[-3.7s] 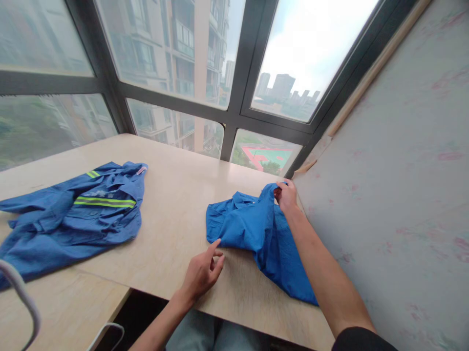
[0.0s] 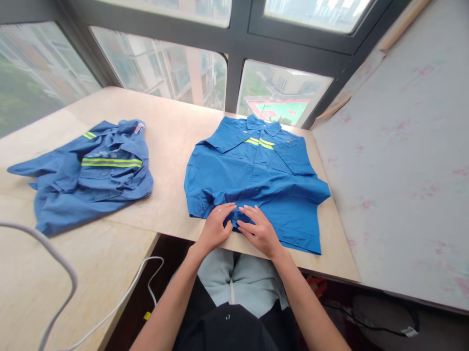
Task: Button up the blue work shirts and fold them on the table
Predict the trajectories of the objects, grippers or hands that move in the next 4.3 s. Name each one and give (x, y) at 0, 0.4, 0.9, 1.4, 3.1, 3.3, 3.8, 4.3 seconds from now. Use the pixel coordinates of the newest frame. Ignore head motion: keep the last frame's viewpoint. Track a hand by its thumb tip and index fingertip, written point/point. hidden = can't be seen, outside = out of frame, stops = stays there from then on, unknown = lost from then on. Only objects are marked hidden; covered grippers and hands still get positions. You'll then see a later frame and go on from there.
left hand: (227, 221)/(238, 207) (241, 221)/(238, 208) (235, 216)/(235, 211) (238, 212)/(233, 223) (226, 213)/(224, 221) (243, 199)/(245, 190) stops
right hand: (240, 227)/(235, 224) (247, 218)/(243, 220) (249, 210)/(244, 211) (248, 208)/(243, 210) unknown

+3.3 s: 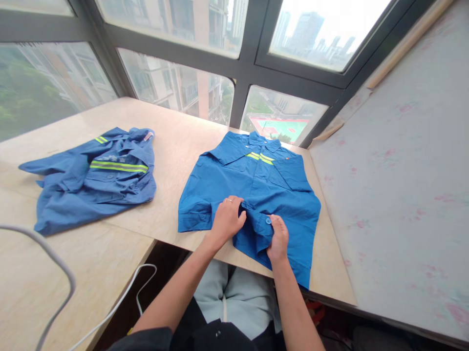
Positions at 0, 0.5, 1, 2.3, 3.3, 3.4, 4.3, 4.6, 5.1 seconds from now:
left hand: (242, 211)/(245, 202) (240, 211)/(243, 200) (240, 211)/(243, 202) (250, 213)/(253, 212) (251, 213)/(248, 220) (251, 213)/(249, 220) (249, 212)/(250, 214) stops
right hand: (272, 216)/(269, 219) (254, 217)/(239, 210) (249, 209)/(242, 206) (260, 211)/(258, 213) (258, 213)/(254, 212) (256, 211)/(254, 212) (252, 209)/(254, 213) stops

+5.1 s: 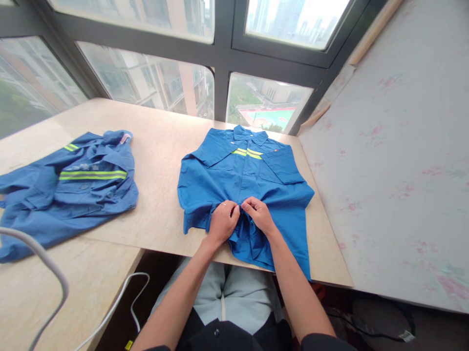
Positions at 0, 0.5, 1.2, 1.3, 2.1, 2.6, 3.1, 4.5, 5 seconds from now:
left hand: (238, 207)/(239, 212) (239, 207)/(239, 210) (241, 210)/(243, 207) (241, 211)/(242, 207) (238, 211)/(241, 211) (239, 215)/(241, 212) (240, 213)/(242, 214) (221, 213)/(226, 205) (236, 198)/(237, 188)

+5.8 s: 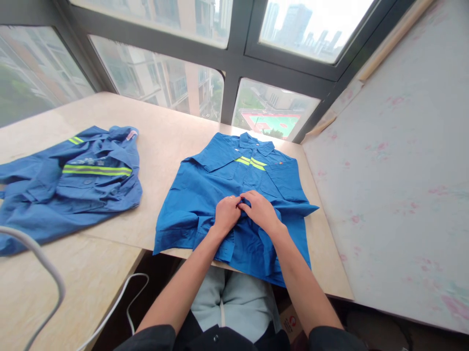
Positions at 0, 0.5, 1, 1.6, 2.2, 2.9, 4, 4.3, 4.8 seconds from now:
bright blue work shirt with short yellow chest stripes: (244, 197) (245, 198) (246, 198) (246, 199) (245, 207) (243, 209) stops
left hand: (238, 203)/(243, 202) (244, 205)/(244, 201) (242, 203)/(245, 204) (241, 205)/(249, 207) (224, 193)/(229, 195) (247, 210)/(248, 194) (239, 204)/(245, 204) stops
right hand: (242, 204)/(237, 198) (249, 203)/(244, 198) (250, 204)/(247, 199) (250, 203)/(246, 201) (273, 198)/(274, 196) (267, 206)/(264, 205) (245, 204)/(241, 201) stops

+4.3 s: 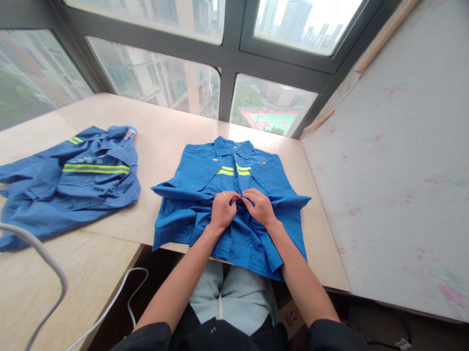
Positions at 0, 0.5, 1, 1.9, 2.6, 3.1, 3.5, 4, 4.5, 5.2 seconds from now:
bright blue work shirt with short yellow chest stripes: (237, 205) (238, 205) (238, 206) (238, 209) (235, 209) (235, 209) (238, 207) (237, 209) (238, 210) (237, 214)
left hand: (235, 198)/(241, 198) (234, 199)/(241, 200) (234, 201)/(241, 201) (237, 196)/(240, 192) (242, 198)/(241, 196) (236, 196)/(241, 195) (239, 196)/(241, 195) (239, 197)/(243, 198) (234, 194)/(230, 206) (237, 192)/(235, 186)
right hand: (243, 198)/(238, 198) (244, 199)/(239, 199) (247, 193)/(244, 194) (249, 198)/(260, 205) (264, 190)/(265, 190) (241, 197)/(237, 193) (246, 194)/(243, 195) (245, 194)/(243, 195) (273, 185)/(270, 188) (247, 204)/(247, 193)

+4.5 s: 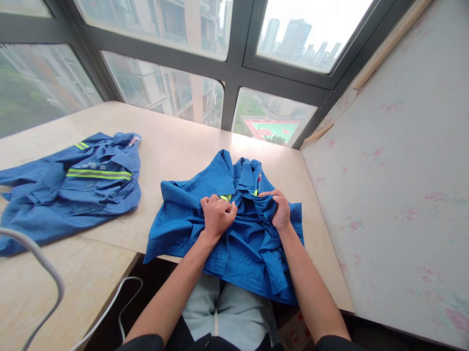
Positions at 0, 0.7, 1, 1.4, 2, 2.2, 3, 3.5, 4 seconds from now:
left hand: (234, 203)/(229, 216) (237, 201)/(235, 195) (237, 200)/(239, 198) (235, 199)/(241, 198) (239, 198)/(243, 194) (239, 197)/(243, 197) (237, 199)/(243, 203) (244, 201)/(241, 202) (242, 201)/(241, 205)
right hand: (273, 196)/(270, 199) (247, 214)/(247, 203) (256, 204)/(254, 204) (248, 203)/(236, 203) (243, 199)/(245, 193) (245, 198)/(242, 197) (248, 197)/(244, 201) stops

